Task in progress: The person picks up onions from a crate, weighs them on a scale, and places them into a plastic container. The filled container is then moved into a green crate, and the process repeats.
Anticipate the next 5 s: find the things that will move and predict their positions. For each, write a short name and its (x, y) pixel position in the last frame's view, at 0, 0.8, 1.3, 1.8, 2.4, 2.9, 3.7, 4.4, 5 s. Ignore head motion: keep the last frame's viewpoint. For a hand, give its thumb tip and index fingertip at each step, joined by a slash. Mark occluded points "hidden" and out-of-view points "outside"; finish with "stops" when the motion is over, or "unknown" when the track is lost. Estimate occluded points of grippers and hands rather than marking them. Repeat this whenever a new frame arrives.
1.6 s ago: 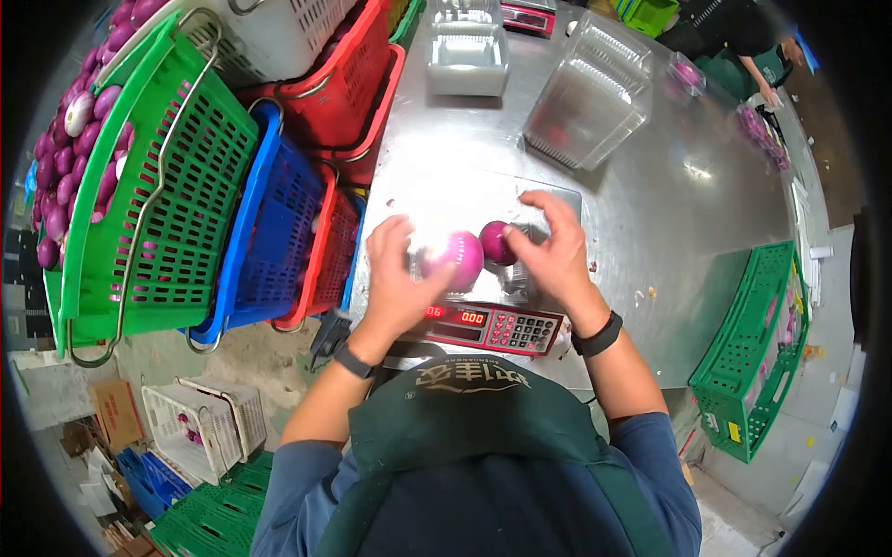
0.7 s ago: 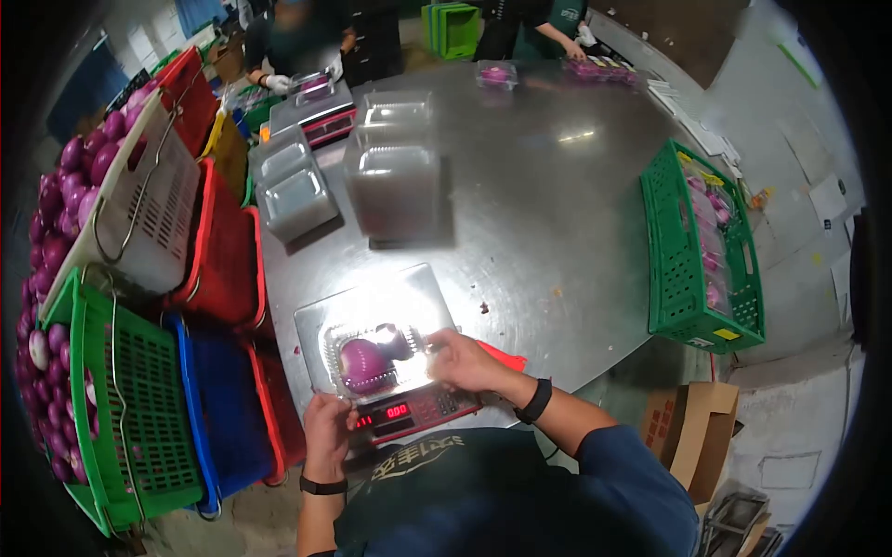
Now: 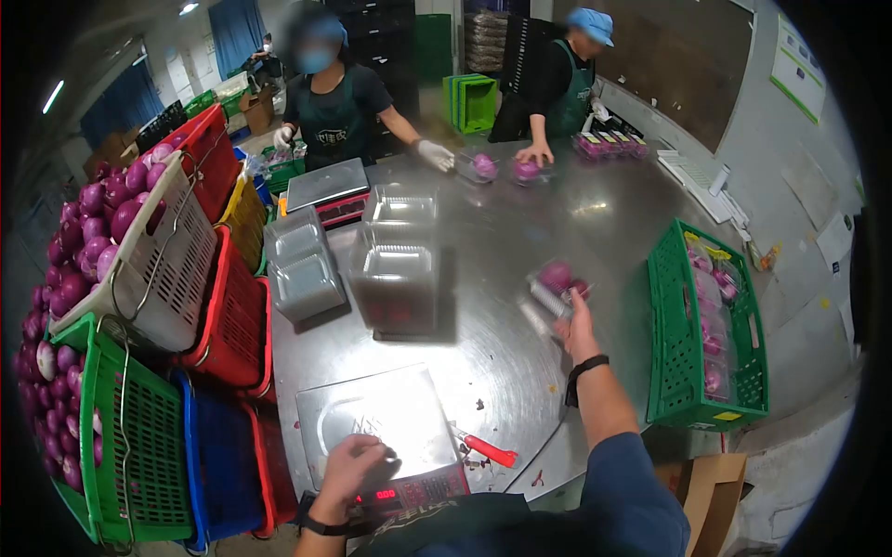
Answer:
clear plastic clamshell box: hidden (399, 248) (390, 271) (339, 438) (342, 444) stops
large red onion: hidden hidden (61, 428) (86, 393) (50, 336) (140, 386) (320, 460) (329, 463) (337, 466)
pale purple onion: hidden hidden hidden hidden hidden hidden hidden (305, 508) (387, 445)
left hand: (385, 447)/(381, 441) (112, 540)/(107, 535) unknown
right hand: (568, 293)/(566, 297) (383, 289)/(402, 286) (367, 372)/(376, 361) (309, 512)/(312, 485) (131, 436)/(105, 381) (113, 439)/(88, 373) (301, 487)/(314, 444) (287, 521)/(271, 473) (373, 477)/(377, 427)

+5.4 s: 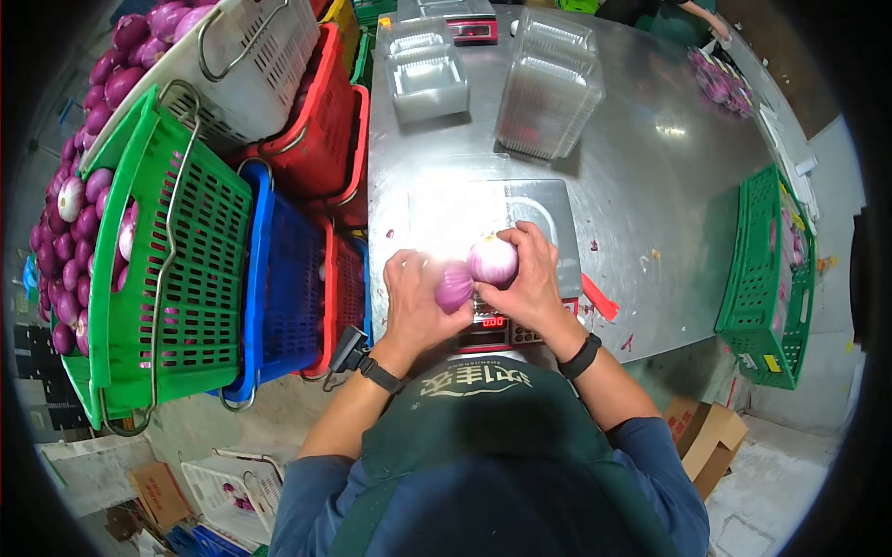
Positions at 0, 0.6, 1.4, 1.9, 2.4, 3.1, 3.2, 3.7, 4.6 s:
clear plastic clamshell box: (467, 258) (467, 258) (480, 277) (589, 281) (679, 173) (734, 112) (734, 112) hidden hidden
large red onion: (452, 285) (441, 280) (454, 277) (557, 272) (678, 156) hidden hidden hidden hidden
pale purple onion: (492, 260) (489, 266) (498, 269) (594, 279) (687, 179) hidden hidden hidden hidden
left hand: (461, 300)/(445, 258) (395, 301)/(386, 289) (422, 315)/(416, 310) (519, 293)/(518, 273) (522, 278)/(517, 272) (546, 295)/(540, 282) (529, 300)/(527, 285) (291, 314)/(273, 294) (76, 346)/(73, 342)
right hand: (486, 283)/(504, 235) (518, 212)/(535, 201) (534, 310)/(535, 279) (607, 298)/(603, 271) (697, 185)/(681, 190) (745, 317)/(751, 308) (757, 354)/(767, 344) (695, 225)/(703, 210) (554, 89)/(572, 87)

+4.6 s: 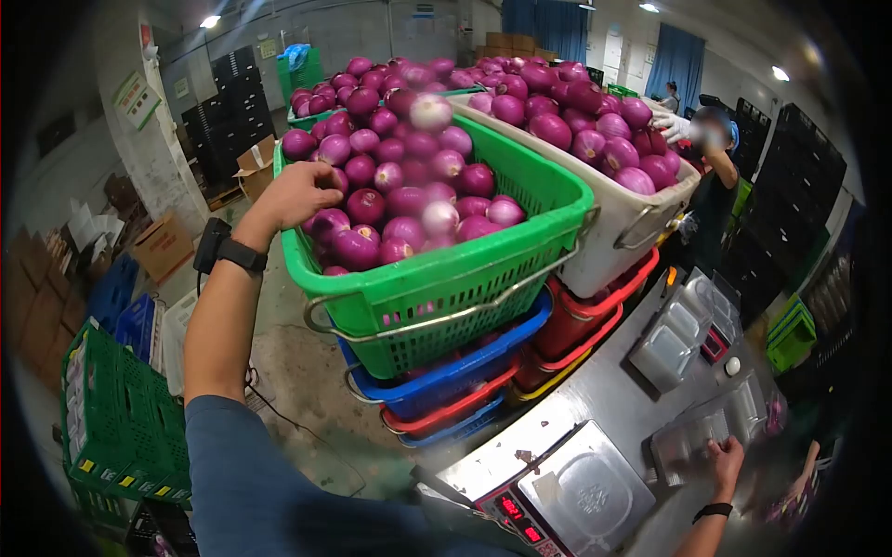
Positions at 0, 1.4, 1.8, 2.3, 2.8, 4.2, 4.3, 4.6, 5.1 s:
clear plastic clamshell box: (725, 425) (577, 478) stops
small red onion: hidden (504, 138) (614, 301) (639, 434) (628, 451) (607, 518) (604, 520) (595, 512) (587, 501)
large red onion: hidden hidden hidden hidden (298, 144) (522, 471) (537, 479) (570, 495) (559, 481)
left hand: (334, 196)/(332, 187) (454, 179)/(486, 156) (461, 141)/(469, 132) (331, 134)/(321, 129) (296, 138)/(299, 124) (512, 487)/(544, 447) (529, 507)/(562, 456) (565, 517)/(586, 490) (545, 462)/(542, 440)
right hand: (713, 443)/(722, 451) (566, 324)/(648, 266) (565, 305)/(644, 262) (617, 423)/(656, 415) (608, 440)/(645, 435) (586, 523)/(629, 503) (584, 527)/(628, 506) (577, 524)/(618, 503) (598, 518)/(624, 509)

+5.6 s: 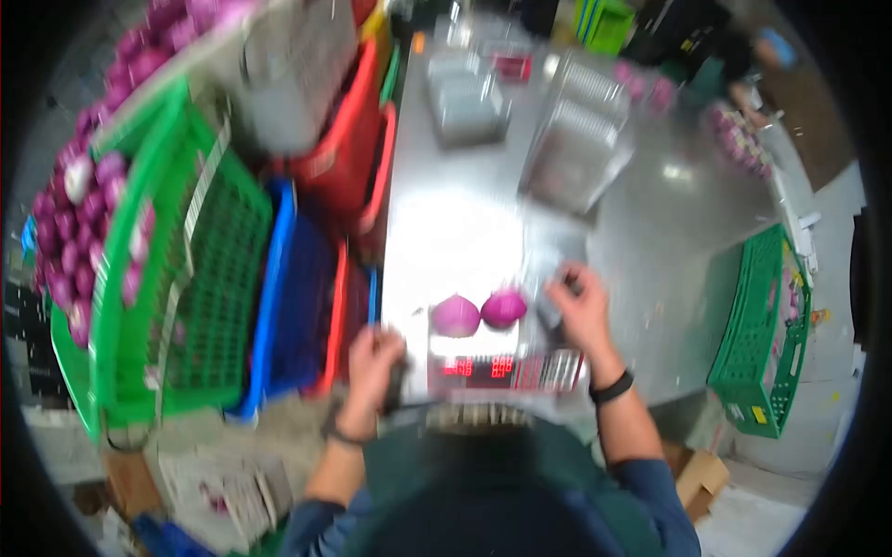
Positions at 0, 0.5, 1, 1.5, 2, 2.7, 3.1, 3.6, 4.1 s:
clear plastic clamshell box: (477, 295) (474, 287) (481, 311) (481, 311) (479, 308) (480, 310) (487, 308) (494, 309) (579, 315)
small red onion: (503, 308) (503, 308) (504, 310) (506, 317) (507, 307) (505, 308) (507, 308) (515, 311) (600, 322)
large red onion: (454, 317) (454, 317) (460, 316) (460, 315) (459, 314) (460, 315) (463, 314) (471, 314) (562, 310)
left hand: (399, 342)/(394, 337) (427, 357)/(425, 346) (430, 362)/(427, 360) (430, 358)/(424, 349) (431, 357)/(425, 336) (435, 350)/(427, 338) (446, 343)/(427, 324) (456, 335)/(448, 326) (559, 324)/(536, 306)
right hand: (549, 284)/(562, 270) (520, 241)/(534, 215) (534, 357)/(548, 309) (530, 354)/(534, 336) (531, 352)/(535, 333) (532, 354)/(535, 335) (531, 356)/(534, 338) (535, 357)/(539, 341) (606, 343)/(599, 329)

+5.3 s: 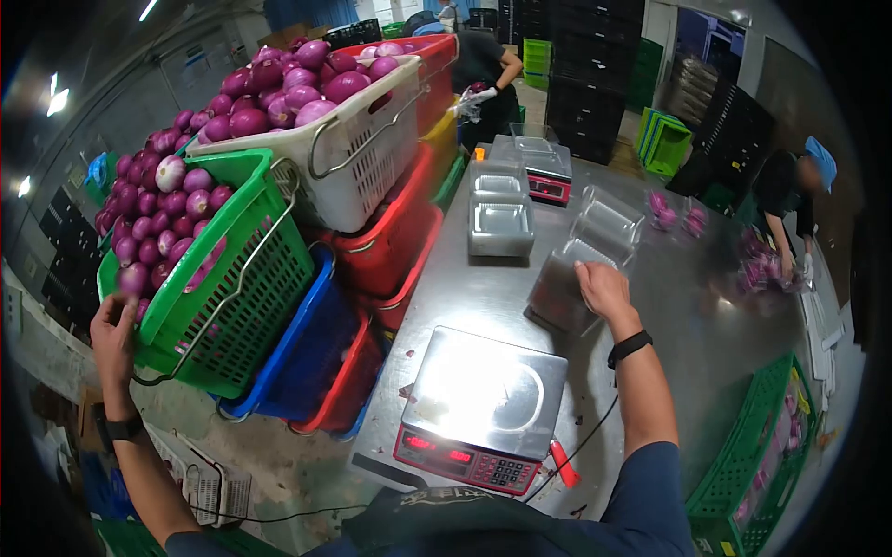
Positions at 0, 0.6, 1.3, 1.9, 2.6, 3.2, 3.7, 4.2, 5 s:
clear plastic clamshell box: (596, 244) (590, 224) (484, 382) stops
red onion: hidden hidden (126, 197) (117, 169) (314, 338) (412, 414) (438, 403) (530, 409) (510, 401)
white-topped red onion: (170, 173) (170, 173) (170, 173) (170, 173) (169, 174) (169, 168) (81, 198) (258, 433) (454, 387)
left hand: (132, 299)/(133, 298) (139, 310)/(143, 313) (126, 213)/(122, 185) (110, 168)/(122, 162) (169, 169)/(170, 146) (173, 176)/(175, 149) (54, 200)/(86, 168) (214, 436)/(265, 384) (459, 407)/(457, 362)
right hand: (578, 267)/(585, 272) (560, 299)/(580, 301) (423, 428)/(447, 402) (274, 291)/(276, 245) (309, 342)/(358, 313) (407, 410)/(451, 394) (444, 408)/(466, 379) (520, 422)/(544, 386) (493, 416)/(527, 381)

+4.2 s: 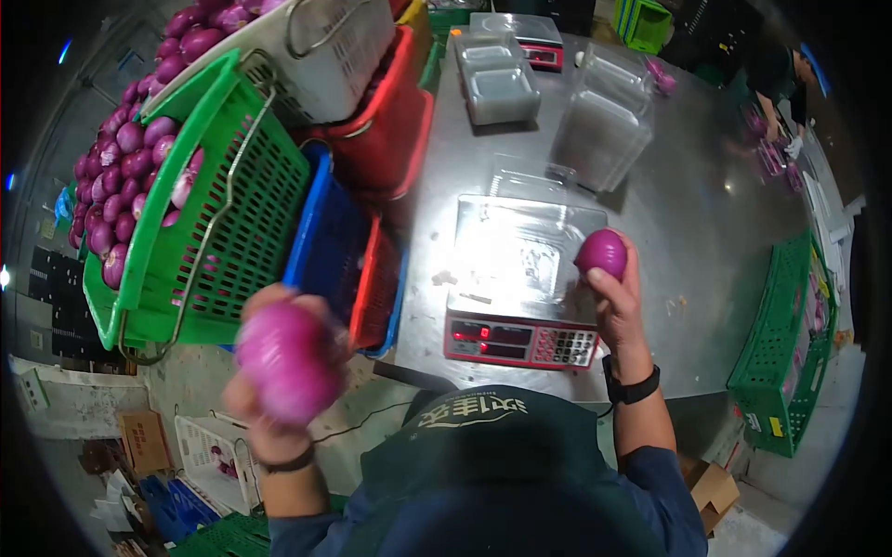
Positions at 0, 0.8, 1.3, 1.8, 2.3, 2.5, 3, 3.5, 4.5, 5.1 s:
clear plastic clamshell box: (527, 253) (527, 253) (527, 253) (527, 253) (520, 266) (520, 267) (586, 292) (713, 239) hidden hidden
clear plastic clamshell box: hidden hidden hidden hidden hidden hidden hidden hidden (605, 90) (487, 249)
red onion: (602, 256) (573, 254) (554, 246) (540, 247) (544, 249) (546, 255) (612, 289) (732, 247) hidden hidden
white-topped red onion: (290, 359) (503, 252) (494, 251) (494, 253) (496, 257) (501, 261) (571, 283) (723, 222) hidden hidden
left hand: (230, 385)/(284, 286) (512, 276)/(501, 222) (503, 256)/(479, 214) (493, 274)/(466, 233) (459, 283)/(460, 278) (466, 287)/(461, 286) (538, 308)/(540, 291) (569, 292)/(564, 284) (55, 314)/(55, 310) (102, 241)/(89, 234)
right hand: (594, 272)/(606, 231) (556, 276)/(586, 229) (544, 269)/(569, 223) (549, 245)/(572, 217) (580, 287)/(574, 228) (568, 312)/(578, 262) (626, 319)/(630, 296) (740, 254)/(727, 252) (609, 128)/(626, 125) (489, 327)/(509, 305)

